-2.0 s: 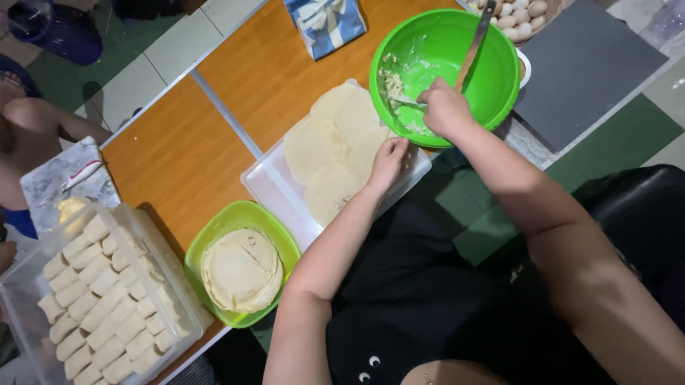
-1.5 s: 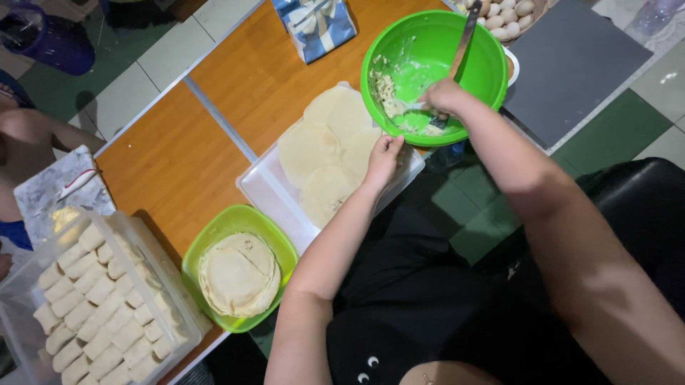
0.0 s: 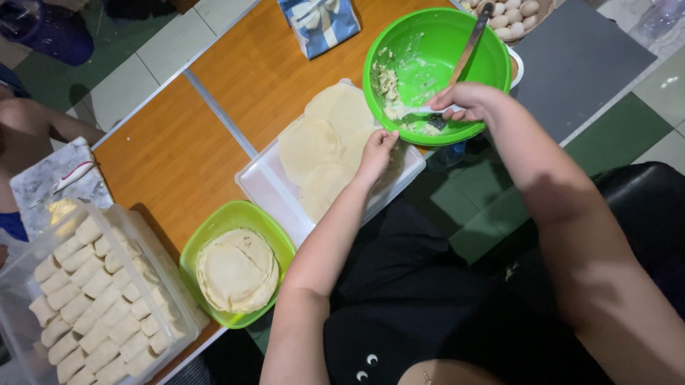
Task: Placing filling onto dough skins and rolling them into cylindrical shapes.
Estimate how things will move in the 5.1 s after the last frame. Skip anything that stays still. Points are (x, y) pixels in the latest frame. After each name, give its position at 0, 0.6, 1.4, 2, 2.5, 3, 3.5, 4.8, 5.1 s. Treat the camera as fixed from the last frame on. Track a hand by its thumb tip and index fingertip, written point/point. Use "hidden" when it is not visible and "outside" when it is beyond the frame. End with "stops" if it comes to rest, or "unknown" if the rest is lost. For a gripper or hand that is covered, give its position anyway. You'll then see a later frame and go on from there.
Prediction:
small white spoon: (420, 110) (402, 146) (392, 168) (386, 171) (389, 165) (413, 112) (404, 102) (429, 97) (425, 99)
left hand: (396, 132)/(396, 138) (370, 194)/(365, 186) (369, 212)/(366, 194) (367, 213)/(366, 197) (368, 213)/(366, 198) (373, 211)/(371, 189) (417, 171)/(409, 142) (405, 160)/(398, 134) (406, 159)/(398, 135)
right hand: (435, 107)/(426, 106) (418, 156)/(411, 145) (412, 181)/(401, 173) (411, 183)/(400, 176) (411, 178)/(401, 170) (436, 130)/(425, 119) (428, 111)/(415, 102) (447, 103)/(438, 95) (444, 104)/(436, 95)

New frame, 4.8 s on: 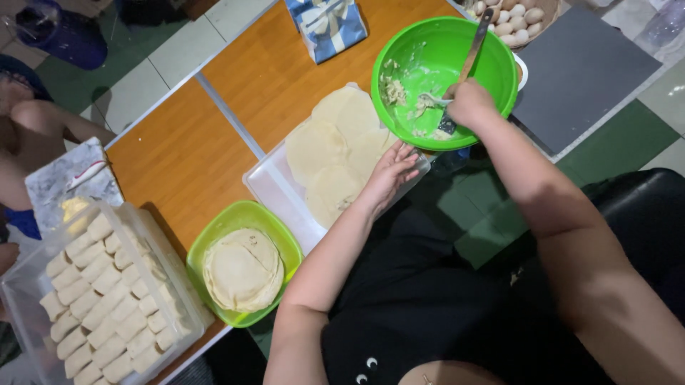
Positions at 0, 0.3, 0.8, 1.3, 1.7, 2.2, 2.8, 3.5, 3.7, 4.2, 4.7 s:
small white spoon: (436, 101) (432, 102) (446, 99) (425, 116) (417, 118) (422, 107) (325, 166) (318, 169) (331, 152) (419, 111) (411, 122)
left hand: (411, 162)/(405, 136) (412, 161)/(404, 137) (411, 161)/(403, 137) (412, 162)/(405, 138) (414, 162)/(406, 138) (388, 205)/(392, 188) (385, 236)/(393, 227) (384, 233)/(392, 225) (386, 232)/(394, 225) (400, 227)/(405, 216) (422, 187)/(416, 152)
right hand: (454, 106)/(445, 99) (450, 108)/(443, 99) (453, 107)/(459, 99) (441, 123)/(436, 113) (432, 121)/(426, 117) (438, 109)/(429, 106) (341, 167)/(335, 162) (340, 175)/(329, 171) (352, 160)/(342, 151) (437, 115)/(427, 109) (433, 126)/(421, 121)

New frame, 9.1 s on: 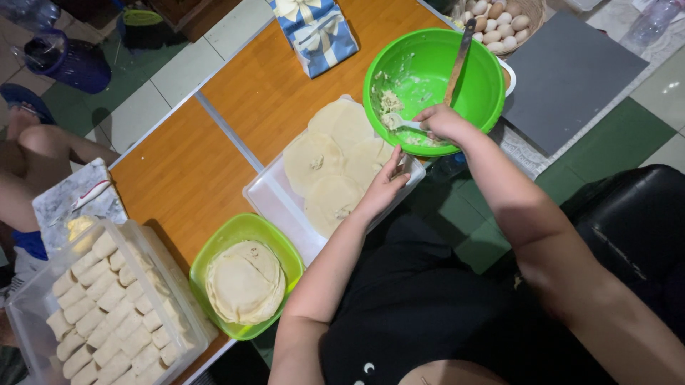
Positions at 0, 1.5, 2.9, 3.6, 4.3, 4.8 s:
small white spoon: (406, 124) (343, 128) stops
left hand: (408, 177)/(398, 144) (328, 224)/(331, 212) stops
right hand: (420, 127)/(413, 123) (362, 136)/(357, 133) (360, 142)/(355, 134) (354, 140)/(355, 134) (358, 146)/(353, 134) (360, 147)/(358, 137)

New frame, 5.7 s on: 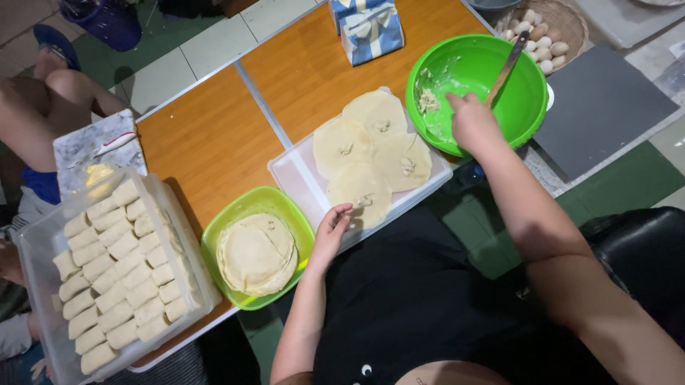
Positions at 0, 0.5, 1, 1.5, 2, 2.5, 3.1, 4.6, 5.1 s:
small white spoon: (442, 110) (426, 117) (434, 119) (437, 130) stops
left hand: (348, 217)/(351, 206) (349, 217)/(352, 207) (348, 219)/(351, 209) (339, 221)/(338, 209) (364, 233)/(365, 228) (362, 229)/(360, 228) (357, 226)/(357, 220) (351, 225)/(355, 209) (348, 222)/(351, 199)
right hand: (458, 116)/(451, 94) (435, 145)/(419, 111) (424, 144)/(410, 118) (456, 152)/(464, 130) (396, 222)/(386, 214) (388, 224)/(384, 219) (385, 229)/(384, 218) (378, 196)/(377, 193) (375, 189)/(369, 182)

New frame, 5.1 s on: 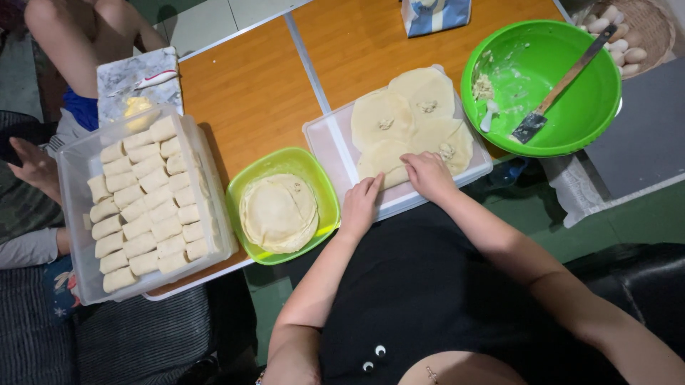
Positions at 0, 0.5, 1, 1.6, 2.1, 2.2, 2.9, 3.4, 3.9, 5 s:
left hand: (373, 196)/(382, 173) (373, 197)/(380, 178) (373, 199)/(381, 179) (378, 196)/(378, 176) (377, 198)/(377, 178) (377, 198)/(377, 177) (377, 198)/(377, 176) (377, 196)/(377, 176) (377, 198)/(379, 178) (393, 182)/(391, 174)
right hand: (407, 167)/(402, 159) (405, 167)/(401, 157) (405, 168)/(402, 159) (404, 167)/(402, 163) (403, 165)/(403, 155) (405, 163)/(403, 155) (391, 203)/(385, 175) (390, 205)/(382, 179) (397, 198)/(388, 174) (401, 180)/(400, 171)

